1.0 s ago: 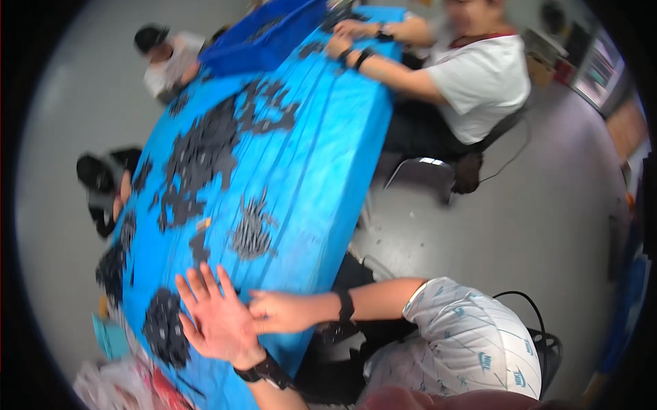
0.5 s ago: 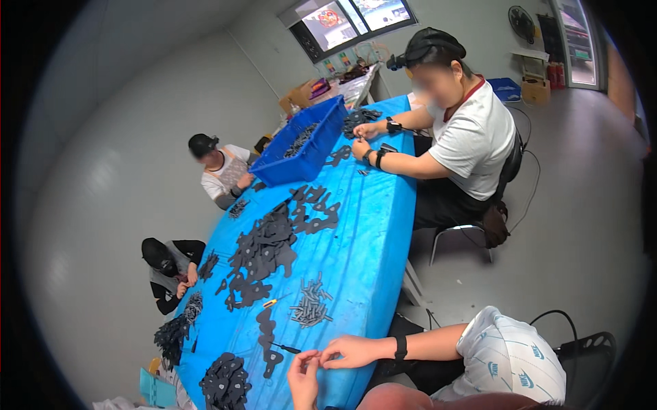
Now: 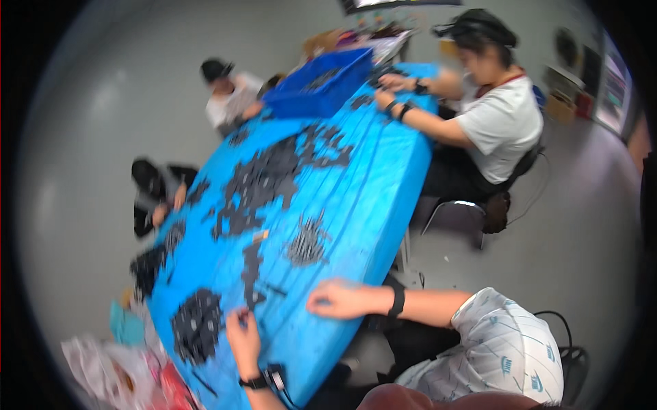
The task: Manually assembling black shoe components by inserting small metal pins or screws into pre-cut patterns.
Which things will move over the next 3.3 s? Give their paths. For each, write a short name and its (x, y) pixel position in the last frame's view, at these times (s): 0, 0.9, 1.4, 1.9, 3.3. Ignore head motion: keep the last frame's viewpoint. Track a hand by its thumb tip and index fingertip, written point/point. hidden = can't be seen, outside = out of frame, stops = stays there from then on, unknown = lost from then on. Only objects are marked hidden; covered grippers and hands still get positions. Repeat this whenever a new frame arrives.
left hand: (250, 314)/(246, 310) (305, 334)/(265, 305) (292, 346)/(249, 327) (263, 384)/(221, 373) (299, 399)/(264, 396)
right hand: (314, 310)/(312, 307) (306, 331)/(275, 299) (310, 302)/(283, 276) (323, 246)/(305, 215) (320, 377)/(274, 367)

